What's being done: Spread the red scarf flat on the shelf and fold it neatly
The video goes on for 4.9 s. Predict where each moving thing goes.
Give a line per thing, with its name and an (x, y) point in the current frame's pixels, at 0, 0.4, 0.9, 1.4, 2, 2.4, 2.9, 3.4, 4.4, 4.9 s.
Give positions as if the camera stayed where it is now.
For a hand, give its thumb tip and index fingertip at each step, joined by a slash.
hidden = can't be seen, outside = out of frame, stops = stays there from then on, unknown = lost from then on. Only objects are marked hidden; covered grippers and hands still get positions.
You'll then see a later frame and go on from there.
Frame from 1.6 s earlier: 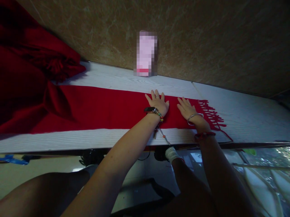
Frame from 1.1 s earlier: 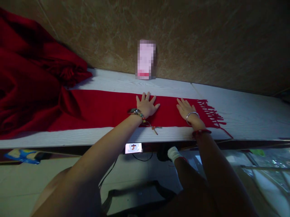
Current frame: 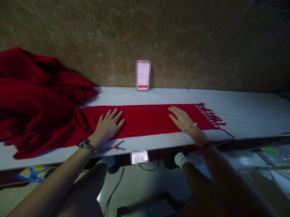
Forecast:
red fringed scarf: (129, 121) (130, 121) (132, 121) (137, 124) (138, 125) (138, 125) (140, 125) (142, 125) (146, 109) (144, 112)
left hand: (123, 120)/(121, 112) (124, 123)/(123, 114) (124, 122)/(124, 113) (155, 107)/(156, 103) (157, 106)/(157, 103) (157, 106)/(157, 105) (159, 105)/(159, 102) (163, 105)/(163, 103) (170, 63)/(172, 55) (170, 68)/(173, 61)
right hand: (170, 116)/(166, 109) (157, 127)/(153, 119) (173, 132)/(166, 126) (174, 131)/(166, 131) (169, 129)/(167, 131) (171, 126)/(168, 129) (176, 128)/(173, 131) (179, 128)/(176, 133) (200, 123)/(184, 119) (186, 122)/(185, 111)

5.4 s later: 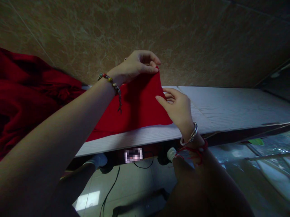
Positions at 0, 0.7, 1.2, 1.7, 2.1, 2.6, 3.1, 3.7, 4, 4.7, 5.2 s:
red fringed scarf: (129, 108) (129, 109) (128, 112) (127, 113) (127, 116) (123, 115) (123, 119) (116, 119) (114, 118) (114, 118) (113, 116)
left hand: (157, 72)/(157, 67) (158, 76)/(158, 67) (148, 84)/(147, 82) (147, 94)/(145, 92) (134, 100)/(130, 101) (133, 95)/(132, 97) (139, 103)/(140, 99) (140, 128)/(144, 124) (143, 125)/(146, 118) (120, 131)/(130, 125) (123, 133)/(124, 122)
right hand: (156, 97)/(156, 91) (157, 92)/(156, 92) (156, 89)/(152, 89) (154, 87)/(150, 89) (159, 83)/(155, 84) (160, 88)/(159, 88) (162, 102)/(161, 102) (166, 121)/(163, 111) (165, 111)/(163, 108) (169, 120)/(165, 120) (156, 129)/(152, 119)

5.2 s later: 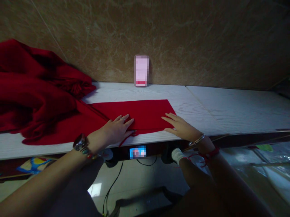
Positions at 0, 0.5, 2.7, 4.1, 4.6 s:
red fringed scarf: (122, 113) (122, 114) (120, 116) (119, 117) (118, 118)
left hand: (132, 130)/(133, 119) (132, 127)/(137, 119) (122, 126)/(135, 119) (120, 136)/(139, 128) (123, 147)/(138, 136)
right hand: (164, 128)/(160, 118) (166, 125)/(159, 120) (172, 123)/(161, 121) (184, 129)/(171, 129) (183, 129)/(171, 131)

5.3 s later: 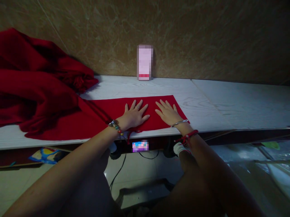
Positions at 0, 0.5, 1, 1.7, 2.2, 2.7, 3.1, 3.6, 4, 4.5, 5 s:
red fringed scarf: (120, 112) (125, 108) (124, 107) (125, 108) (124, 107) (125, 109) (125, 109) (126, 108) (126, 109) (124, 109) (124, 108)
right hand: (156, 111)/(155, 103) (169, 104)/(171, 98) (170, 104)/(172, 98) (158, 116)/(154, 107) (162, 115)/(154, 115) (173, 122)/(167, 122) (194, 120)/(185, 118) (201, 118)/(189, 115) (203, 124)/(192, 123) (165, 104)/(165, 96) (176, 102)/(178, 97)

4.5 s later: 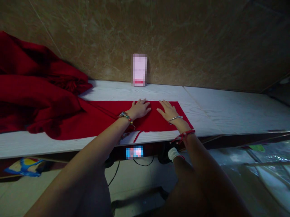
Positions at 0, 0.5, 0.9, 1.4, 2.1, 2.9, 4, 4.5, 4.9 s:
left hand: (149, 107)/(150, 102) (144, 107)/(140, 100) (151, 114)/(149, 105) (140, 112)/(139, 105) (153, 119)/(151, 111) unknown
right hand: (158, 109)/(159, 102) (170, 107)/(172, 103) (163, 112)/(165, 105) (165, 115)/(165, 108) unknown

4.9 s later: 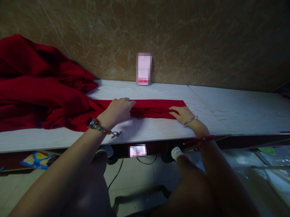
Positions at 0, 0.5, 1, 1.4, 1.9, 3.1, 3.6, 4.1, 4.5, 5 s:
left hand: (130, 111)/(136, 104) (150, 119)/(151, 119) (134, 118)/(134, 119) (142, 130)/(135, 132) (151, 134)/(152, 120) (161, 122)/(162, 122) (163, 126)/(161, 123) (159, 121)/(161, 120) (164, 128)/(160, 122) (161, 121)/(160, 122)
right hand: (169, 112)/(164, 110) (171, 114)/(165, 112) (174, 117)/(166, 116) (176, 125)/(166, 122) (178, 126)/(171, 121) (177, 125)/(172, 118) (172, 128)/(166, 125) (173, 128)/(166, 124) (175, 123)/(167, 121) (176, 122)/(170, 120)

